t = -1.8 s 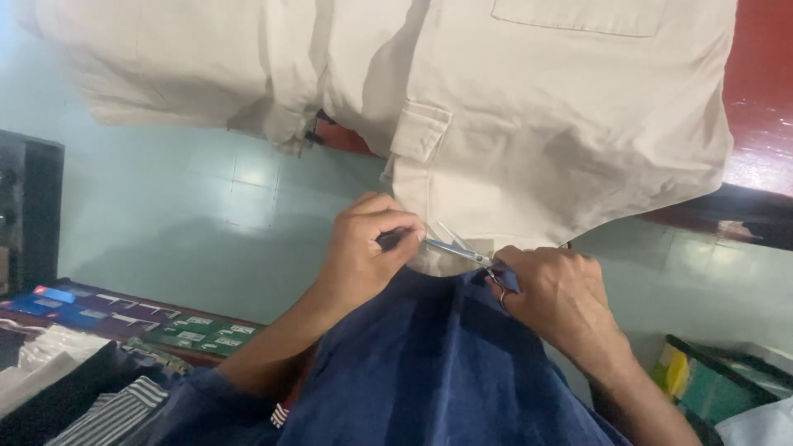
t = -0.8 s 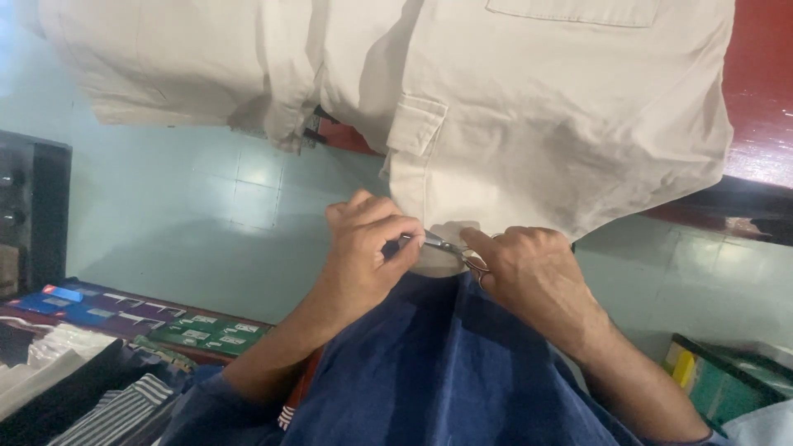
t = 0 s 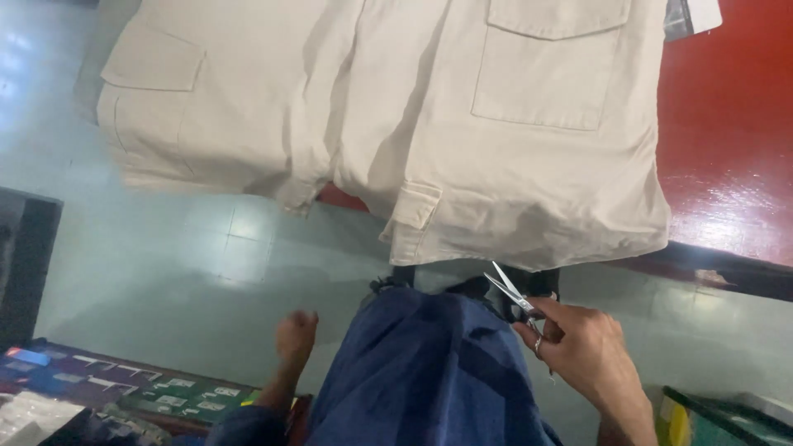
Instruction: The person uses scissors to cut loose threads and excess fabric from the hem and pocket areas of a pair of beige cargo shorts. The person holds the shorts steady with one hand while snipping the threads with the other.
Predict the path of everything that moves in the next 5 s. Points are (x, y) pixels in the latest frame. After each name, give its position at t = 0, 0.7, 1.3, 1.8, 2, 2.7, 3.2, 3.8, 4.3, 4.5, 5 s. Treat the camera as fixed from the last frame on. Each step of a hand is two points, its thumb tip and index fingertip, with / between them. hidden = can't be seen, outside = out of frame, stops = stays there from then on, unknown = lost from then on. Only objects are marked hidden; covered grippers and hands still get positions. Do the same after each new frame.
metal scissors: (523, 304) (579, 276) (635, 191) (597, 174) (588, 175) (613, 172) (612, 173) (597, 150) (597, 144) (698, 66) outside
folded beige cargo shorts with tag: (539, 99) (539, 99) (539, 99) (539, 99) (539, 99) (524, 97) (539, 70) (558, 35) (561, 33) (563, 47) (572, 77)
left hand: (314, 316)/(307, 329) outside (130, 199)/(141, 200) (113, 256)/(118, 253) outside outside outside outside outside outside outside
right hand: (521, 332)/(527, 309) (559, 292)/(568, 272) (604, 212)/(599, 188) (574, 201)/(569, 172) (573, 206)/(570, 162) (593, 198)/(608, 184) (591, 201)/(612, 188) (575, 177)/(593, 161) (577, 165)/(587, 146) (626, 86)/(644, 81) (703, 4)/(695, 17)

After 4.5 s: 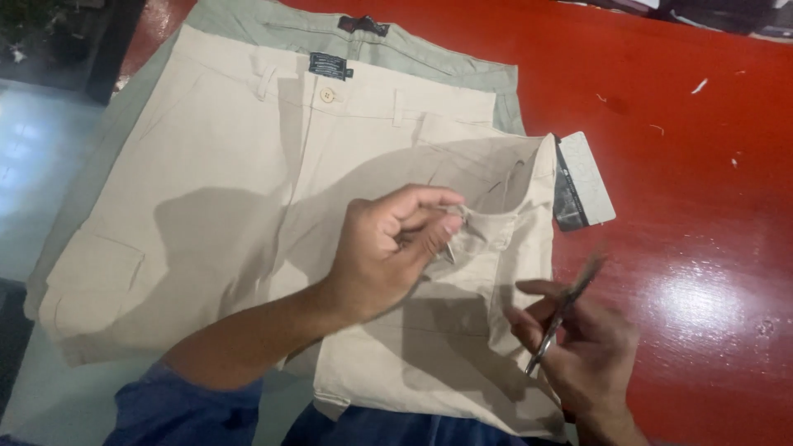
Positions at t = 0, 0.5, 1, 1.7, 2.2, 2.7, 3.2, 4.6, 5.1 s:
metal scissors: (566, 306) (628, 243) (631, 291) (533, 321) (528, 320) (526, 319) (524, 319) (528, 313) (539, 309)
folded beige cargo shorts with tag: (446, 287) (470, 288) (471, 286) (472, 281) stops
left hand: (460, 226)/(466, 202) (538, 286)/(536, 280) (540, 280)/(537, 276) (542, 286)/(542, 279) (541, 284)/(539, 283) (542, 288)/(540, 288) (540, 285)/(538, 285) (542, 287)/(542, 289) (539, 288)/(538, 284)
right hand: (510, 313)/(525, 311) (548, 283)/(548, 284) (547, 296)/(584, 277) (515, 335)/(543, 353) (516, 332)/(536, 340) (502, 340)/(529, 337) (504, 339)/(529, 338) (496, 335)/(536, 334) (510, 327)/(540, 330)

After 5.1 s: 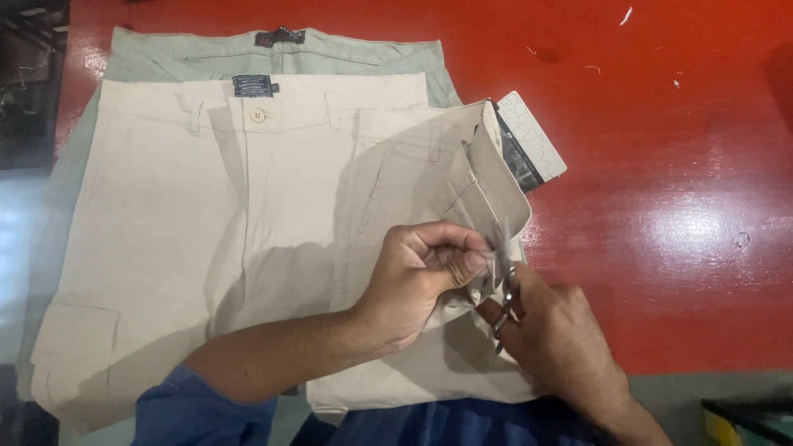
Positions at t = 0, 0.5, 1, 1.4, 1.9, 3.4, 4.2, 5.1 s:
metal scissors: (508, 278) (652, 237) (611, 270) (607, 282) (602, 265) (499, 284) (496, 282) (635, 242)
folded beige cargo shorts with tag: (430, 268) (435, 267) (444, 266) (445, 264) (445, 263) (438, 264) (437, 263) (428, 264)
left hand: (486, 260)/(485, 256) (484, 257)/(490, 241) (511, 260)/(506, 251) (509, 262)/(530, 241) (514, 277)/(524, 256) (492, 271)/(504, 258) (496, 274)/(504, 254) (426, 201)/(434, 154)
right hand: (484, 302)/(513, 298) (603, 250)/(590, 253) (511, 266)/(515, 268) (511, 270)/(518, 257) (520, 265)/(509, 269) (487, 305)/(513, 314) (489, 300)/(513, 312) (605, 263)/(637, 256)

